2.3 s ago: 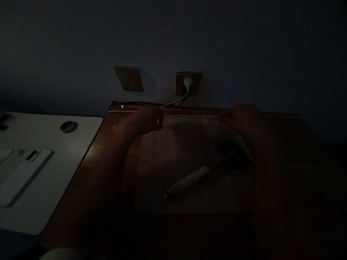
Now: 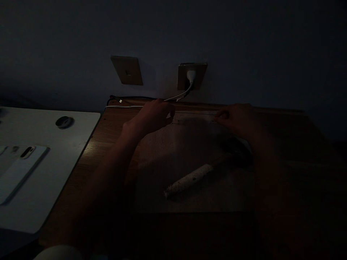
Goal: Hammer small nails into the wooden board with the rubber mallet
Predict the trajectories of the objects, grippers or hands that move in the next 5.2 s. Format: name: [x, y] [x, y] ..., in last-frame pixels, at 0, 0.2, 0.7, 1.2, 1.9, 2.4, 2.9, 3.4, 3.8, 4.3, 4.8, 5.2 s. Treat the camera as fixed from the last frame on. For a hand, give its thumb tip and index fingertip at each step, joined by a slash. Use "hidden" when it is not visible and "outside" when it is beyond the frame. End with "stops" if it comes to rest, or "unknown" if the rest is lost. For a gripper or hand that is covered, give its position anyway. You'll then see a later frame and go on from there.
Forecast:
left hand: [168, 118]/[171, 116] [168, 119]/[171, 117] [169, 120]/[173, 120] [168, 120]/[172, 124] [172, 117]/[172, 119] [182, 130]/[185, 135] [181, 129]/[184, 135] [184, 130]/[188, 135] [181, 131]/[187, 136] [180, 131]/[183, 137] [180, 127]/[184, 125] [182, 121]/[187, 120]
right hand: [216, 120]/[214, 120] [217, 120]/[214, 120] [214, 119]/[211, 120] [212, 121]/[209, 123] [213, 120]/[208, 120] [204, 131]/[192, 132] [201, 132]/[192, 133] [201, 132]/[191, 132] [202, 132]/[192, 130] [202, 132]/[191, 130] [205, 123]/[198, 121] [204, 120]/[201, 120]

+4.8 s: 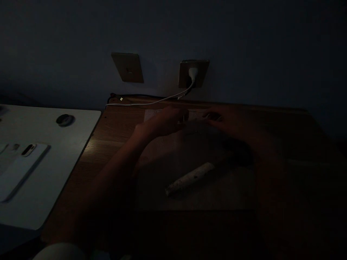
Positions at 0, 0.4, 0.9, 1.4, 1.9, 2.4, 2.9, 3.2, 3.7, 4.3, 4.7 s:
left hand: [181, 125]/[185, 124] [183, 119]/[188, 118] [178, 118]/[186, 117] [178, 118]/[178, 120] [177, 122]/[182, 125] [177, 126]/[182, 130] [180, 126]/[184, 131] [179, 128]/[183, 133] [183, 121]/[188, 117] [184, 119]/[192, 120] [185, 115]/[190, 117]
right hand: [207, 121]/[199, 119] [206, 118]/[202, 118] [207, 118]/[202, 119] [210, 124]/[206, 125] [209, 129]/[201, 128] [207, 128]/[199, 128] [205, 128]/[197, 128] [205, 127]/[196, 128] [205, 118]/[199, 117] [203, 120]/[191, 118] [204, 121]/[195, 121]

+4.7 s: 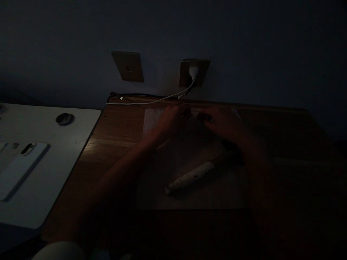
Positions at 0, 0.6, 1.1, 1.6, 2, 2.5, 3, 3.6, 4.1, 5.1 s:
rubber mallet with white grip: [215, 164] [215, 164] [215, 164] [215, 164] [215, 164] [215, 164] [126, 170] [169, 175] [200, 185] [181, 176]
square wooden board: [198, 152] [198, 152] [198, 152] [198, 152] [198, 152] [198, 152] [129, 161] [162, 167] [185, 173] [185, 173]
left hand: [186, 115]/[190, 116] [189, 139]/[195, 144] [190, 125]/[188, 119] [167, 124]/[168, 121] [133, 167]/[136, 156] [129, 183]/[133, 167] [49, 170]/[49, 170] [90, 184]/[94, 174] [127, 190]/[133, 173] [144, 197]/[156, 182]
right hand: [204, 121]/[195, 120] [208, 132]/[199, 134] [208, 122]/[207, 124] [236, 101]/[234, 94] [262, 145]/[262, 137] unknown

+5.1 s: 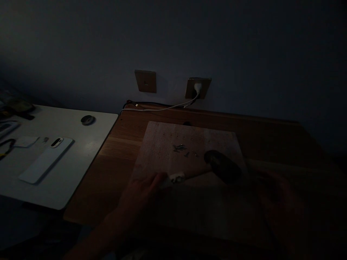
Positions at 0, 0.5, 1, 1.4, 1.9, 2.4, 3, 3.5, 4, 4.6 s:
rubber mallet with white grip: [185, 176] [119, 151] [125, 142] [129, 144] [129, 143] [139, 143] [136, 144] [133, 141] [135, 142] [144, 142]
left hand: [153, 189]/[163, 177] [116, 162]/[118, 163] [121, 149]/[118, 155] [123, 153]/[119, 159] [123, 152]/[120, 158] [131, 152]/[126, 157] [132, 152]/[127, 158] [129, 149]/[127, 156] [131, 150]/[128, 157] [138, 151]/[133, 157]
right hand: [252, 177]/[251, 172] [194, 157]/[184, 157] [187, 155]/[178, 155] [168, 134]/[167, 134] [166, 135]/[165, 135] [170, 131]/[170, 121] [179, 144]/[175, 147] [177, 135]/[172, 133] [173, 137]/[166, 133] [170, 138]/[169, 126]

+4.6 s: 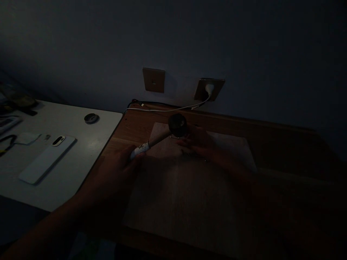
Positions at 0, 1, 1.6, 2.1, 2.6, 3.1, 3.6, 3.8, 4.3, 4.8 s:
rubber mallet with white grip: [149, 144] [145, 143] [146, 144] [150, 146] [158, 145] [153, 141] [151, 143] [152, 144] [165, 145] [163, 145]
small metal nail: hidden [189, 129] [184, 137] stops
left hand: [143, 154]/[137, 160] [143, 151]/[139, 158] [143, 153]/[139, 159] [147, 155]/[142, 161] [151, 155]/[143, 159] [151, 151]/[142, 159] [149, 151]/[144, 158] [149, 153]/[144, 160] [157, 155]/[150, 159] [159, 155]/[151, 159]
right hand: [177, 141]/[176, 128] [188, 132]/[184, 131] [186, 138]/[182, 139] [184, 140]/[181, 133] [189, 144]/[190, 127] [194, 152]/[187, 151] [194, 142]/[189, 140] [194, 141]/[190, 140] [197, 142]/[196, 133] [208, 163]/[198, 167]

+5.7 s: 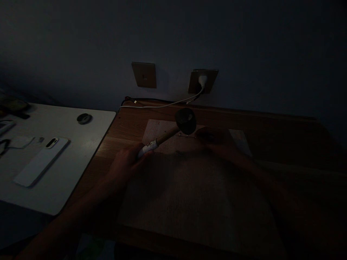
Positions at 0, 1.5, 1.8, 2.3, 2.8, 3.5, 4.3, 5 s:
rubber mallet with white grip: [157, 142] [160, 140] [162, 140] [162, 141] [169, 139] [169, 134] [172, 138] [171, 142]
small metal nail: hidden hidden [190, 150] [190, 150] [190, 150] [188, 148] [217, 144] [216, 138]
left hand: [152, 152]/[147, 157] [155, 150]/[148, 155] [156, 150]/[149, 156] [156, 151]/[148, 157] [163, 149]/[154, 153] [164, 144]/[155, 151] [166, 148]/[156, 152] [165, 152]/[155, 156]
right hand: [198, 137]/[194, 137] [196, 155]/[185, 154] [208, 145]/[202, 143] [208, 140]/[202, 139] [204, 139]/[202, 133] [190, 155]/[182, 151] [220, 149]/[211, 149] [220, 145]/[209, 142]

